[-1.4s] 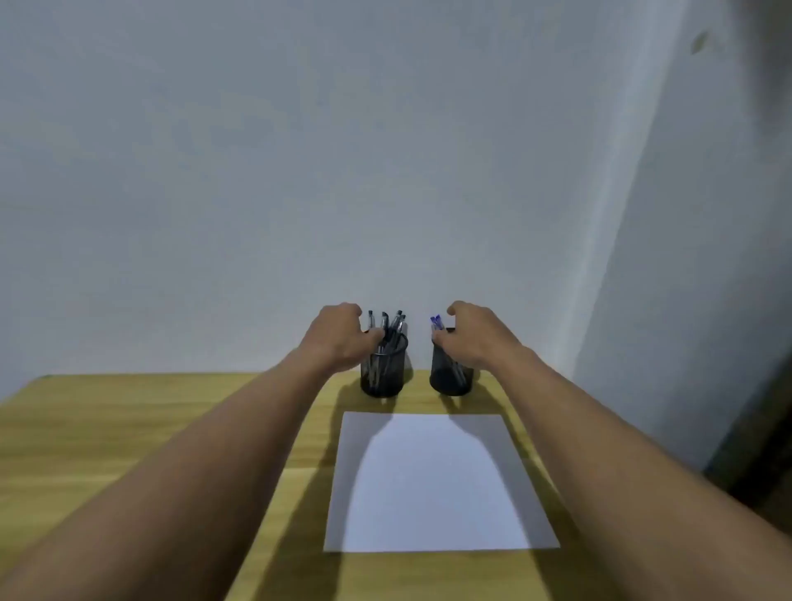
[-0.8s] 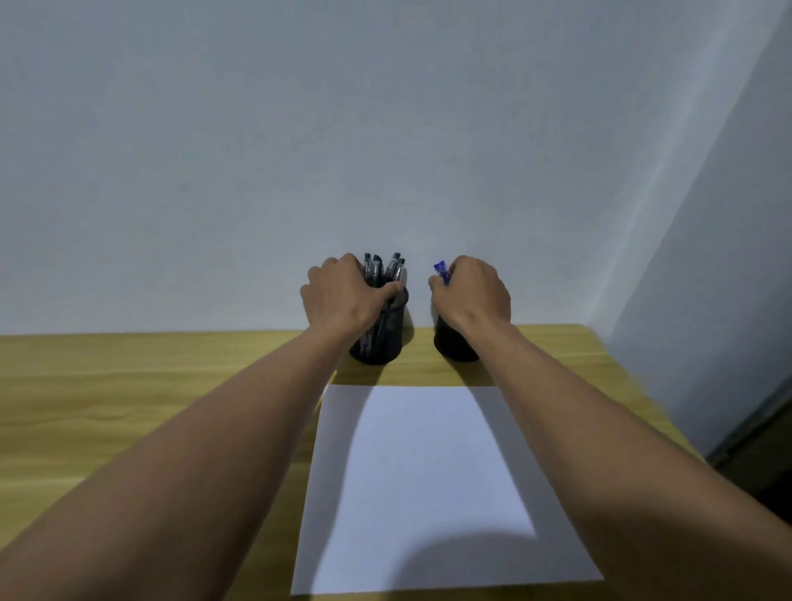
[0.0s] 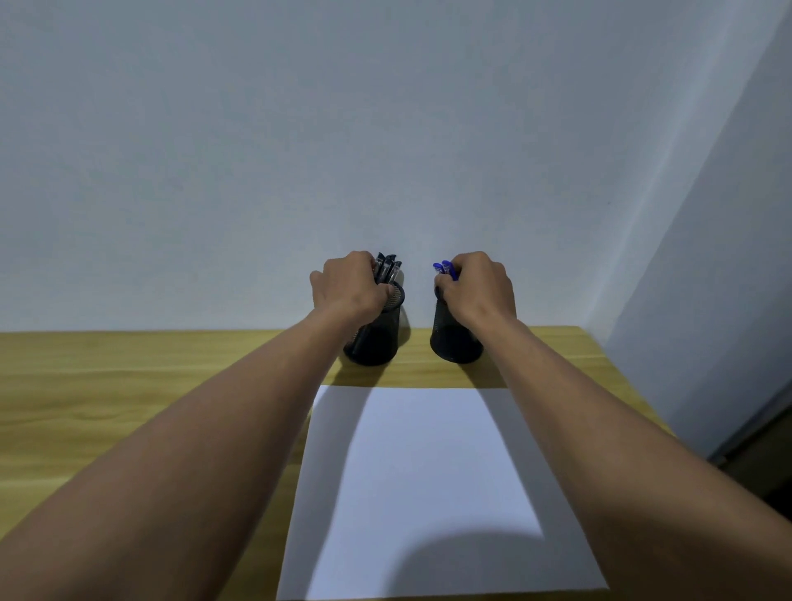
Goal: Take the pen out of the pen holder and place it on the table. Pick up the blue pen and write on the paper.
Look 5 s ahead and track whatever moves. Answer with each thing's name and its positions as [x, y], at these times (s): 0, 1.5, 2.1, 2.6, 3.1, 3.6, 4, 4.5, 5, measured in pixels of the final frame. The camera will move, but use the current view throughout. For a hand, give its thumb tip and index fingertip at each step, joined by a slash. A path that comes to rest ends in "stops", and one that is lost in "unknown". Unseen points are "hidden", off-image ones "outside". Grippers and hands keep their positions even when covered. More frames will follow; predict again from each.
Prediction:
bunch of black pens: [384, 278] [316, 192] outside outside hidden hidden hidden hidden hidden
blue pen: [443, 278] [462, 226] [246, 451] [174, 535] [142, 598] outside outside outside outside
blue pen: [452, 275] [476, 226] [258, 444] [174, 521] [145, 569] [161, 559] stops
black pen: hidden [332, 203] [101, 422] [119, 489] [43, 595] outside stops
blue pen cap: hidden hidden hidden hidden hidden [233, 584] [233, 584] [231, 586] [260, 547]
left hand: [388, 281]/[373, 279] [338, 165]/[332, 172] [128, 338]/[94, 318] [143, 411]/[120, 419] [128, 448]/[60, 491] [120, 415]/[88, 439] [196, 399]/[206, 356] outside outside
right hand: [446, 276]/[453, 292] [483, 175]/[484, 175] [285, 397]/[297, 386] [213, 472]/[234, 476] [223, 508]/[234, 515] [265, 494]/[296, 460] [305, 453]/[332, 427] [223, 547]/[220, 516] outside

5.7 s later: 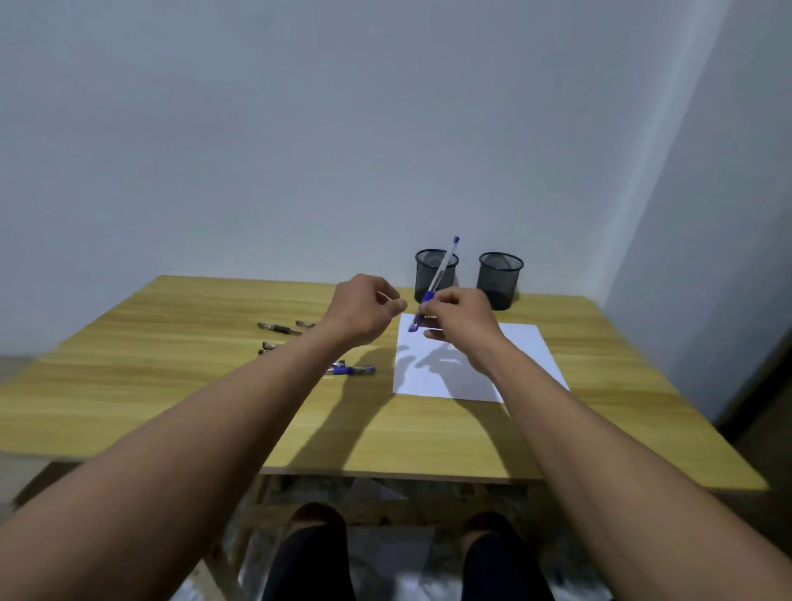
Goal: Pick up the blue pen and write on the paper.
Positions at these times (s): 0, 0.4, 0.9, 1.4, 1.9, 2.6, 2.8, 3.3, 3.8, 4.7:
blue pen: [434, 284] [463, 275] [467, 264] [454, 271] [463, 293] [466, 309] [472, 310] [458, 304] [459, 308] [465, 308]
blue pen cap: [417, 321] [425, 292] [428, 265] [419, 270] [379, 287] [422, 312] stops
left hand: [404, 302]/[397, 302] [426, 295]/[427, 292] [427, 267]/[432, 264] [418, 270]/[421, 267] [374, 287]/[376, 284] [418, 300]/[417, 299] [423, 322]/[417, 316] [430, 337]/[421, 317] stops
right hand: [426, 310]/[423, 311] [446, 275]/[444, 281] [451, 261]/[451, 265] [439, 269]/[438, 271] [445, 288]/[444, 295] [450, 306]/[447, 313] [457, 309]/[453, 317] [441, 307]/[443, 312] [441, 310]/[442, 315] [449, 309]/[451, 316]

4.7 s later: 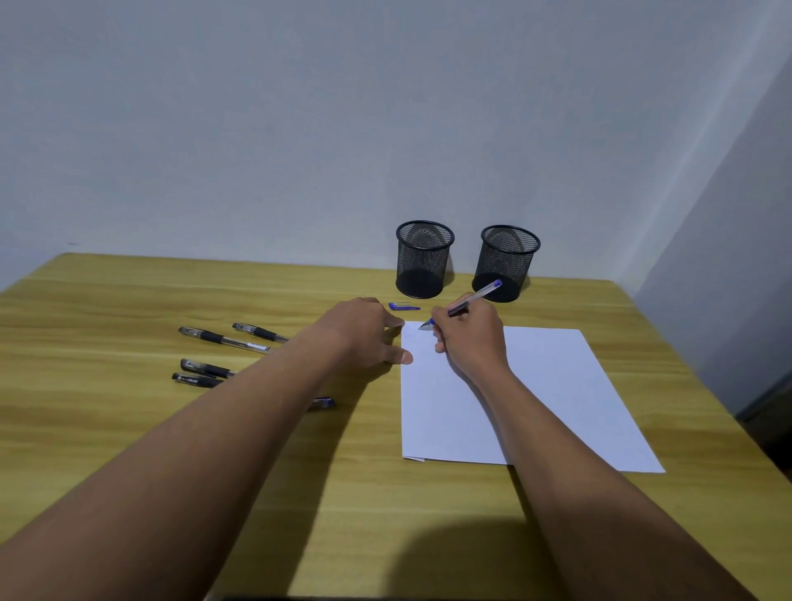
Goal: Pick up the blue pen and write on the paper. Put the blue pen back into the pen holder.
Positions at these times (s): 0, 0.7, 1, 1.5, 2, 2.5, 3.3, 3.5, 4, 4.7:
blue pen: [460, 305] [483, 291] [483, 291] [490, 270] [497, 261] [487, 255] [533, 203] [522, 225] [517, 247] [517, 247]
blue pen cap: [403, 307] [406, 308] [411, 306] [437, 276] [445, 261] [446, 242] [547, 166] [531, 193] [529, 222] [529, 222]
left hand: [411, 354]/[400, 316] [404, 299]/[395, 295] [403, 303]/[405, 301] [437, 279]/[439, 273] [446, 259]/[447, 257] [459, 243]/[460, 242] [528, 265]/[497, 254] [528, 267]/[501, 252] [527, 269]/[489, 251] [325, 317]/[320, 294]
right hand: [438, 306]/[442, 316] [464, 294]/[457, 303] [467, 293]/[464, 294] [470, 266]/[470, 266] [473, 257]/[470, 259] [515, 259]/[515, 257] [536, 207]/[537, 204] [530, 216]/[530, 220] [553, 208]/[549, 205] [352, 303]/[350, 301]

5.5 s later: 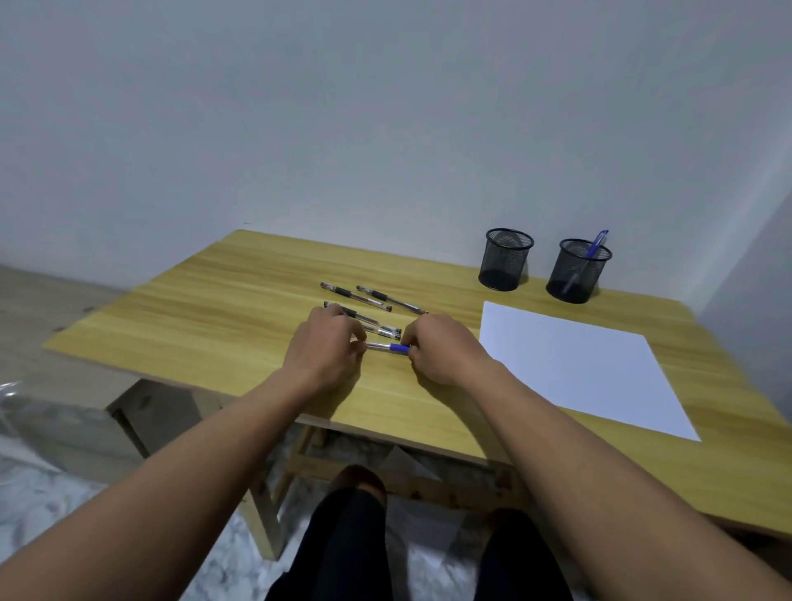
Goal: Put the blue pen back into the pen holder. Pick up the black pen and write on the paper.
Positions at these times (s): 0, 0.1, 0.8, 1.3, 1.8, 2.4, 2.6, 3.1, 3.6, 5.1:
blue pen: [379, 347] [386, 338] [530, 256] [562, 261] [549, 260] [534, 263] [535, 263] [532, 265] [557, 293] [539, 303]
blue pen cap: hidden hidden [487, 287] [511, 261] [504, 260] [493, 262] [494, 263] [490, 266] [470, 268] [512, 302]
left hand: [366, 338]/[364, 328] [366, 335]/[367, 329] [490, 288]/[489, 290] [507, 266]/[510, 258] [502, 260]/[502, 256] [489, 262]/[491, 263] [491, 262]/[492, 261] [484, 267]/[488, 266] [462, 268]/[465, 268] [503, 335]/[494, 311]
right hand: [419, 345]/[406, 352] [425, 337]/[408, 342] [511, 275]/[509, 280] [535, 259]/[535, 260] [528, 257]/[526, 260] [515, 261]/[515, 264] [515, 262]/[515, 264] [511, 265]/[511, 267] [538, 292]/[535, 297] [514, 307]/[514, 313]

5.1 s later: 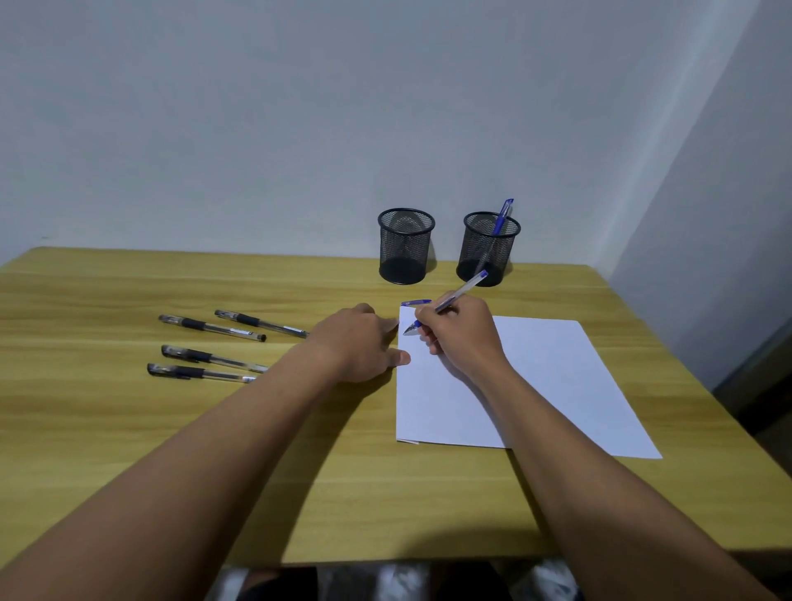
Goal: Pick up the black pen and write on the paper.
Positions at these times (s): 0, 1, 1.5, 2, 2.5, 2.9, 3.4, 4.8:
blue pen: [447, 302] [457, 303] [474, 308] [482, 290] [505, 268] [509, 251] [523, 235] [519, 198]
blue pen cap: [416, 302] [416, 302] [416, 302] [416, 302] [429, 280] [447, 255] [465, 231] [539, 165]
left hand: [410, 352]/[398, 317] [412, 353]/[399, 316] [415, 359]/[401, 316] [409, 316]/[389, 294] [418, 288]/[424, 286] [441, 263]/[445, 258] [460, 235]/[467, 227] [506, 255]/[484, 237]
right hand: [420, 310]/[421, 318] [432, 313]/[436, 322] [447, 313]/[449, 324] [456, 301]/[457, 313] [481, 264]/[474, 269] [483, 248]/[480, 251] [493, 228]/[491, 232] [517, 203]/[516, 204]

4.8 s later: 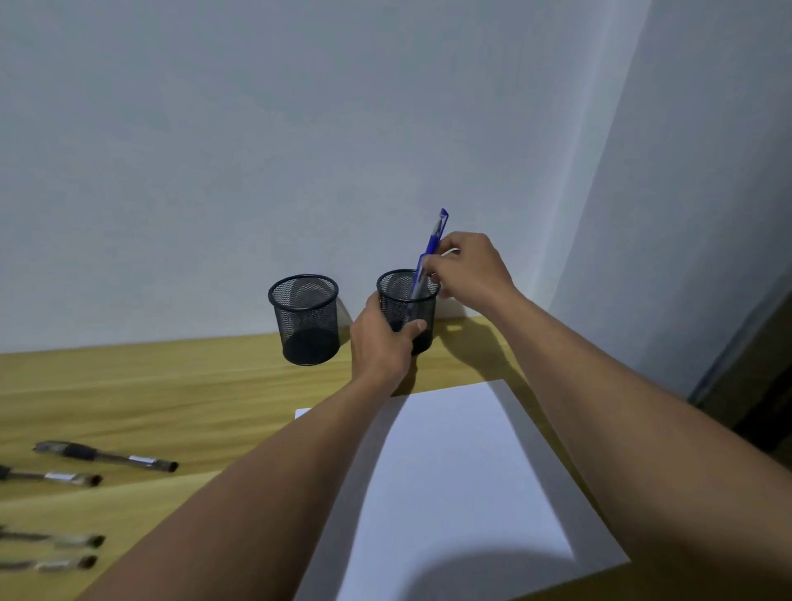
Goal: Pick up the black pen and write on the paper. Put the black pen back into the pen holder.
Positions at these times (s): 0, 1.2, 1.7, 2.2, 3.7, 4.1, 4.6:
blue pen: [428, 257] [418, 300] stops
black pen: [31, 565] [31, 565] [16, 546] [23, 561] [321, 378] [389, 364] [374, 400]
blue pen cap: [441, 222] [423, 271] stops
black pen cap: hidden hidden outside outside [223, 411] [231, 391] [315, 403]
left hand: [424, 321]/[398, 301] outside/[20, 485] outside outside [215, 415]/[219, 407] [202, 396]/[210, 391] [305, 399]/[303, 399]
right hand: [425, 262]/[425, 264] [84, 516]/[93, 484] [72, 564]/[69, 572] [49, 579]/[51, 577] [259, 400]/[261, 406] [345, 379]/[345, 385] [331, 416]/[333, 428]

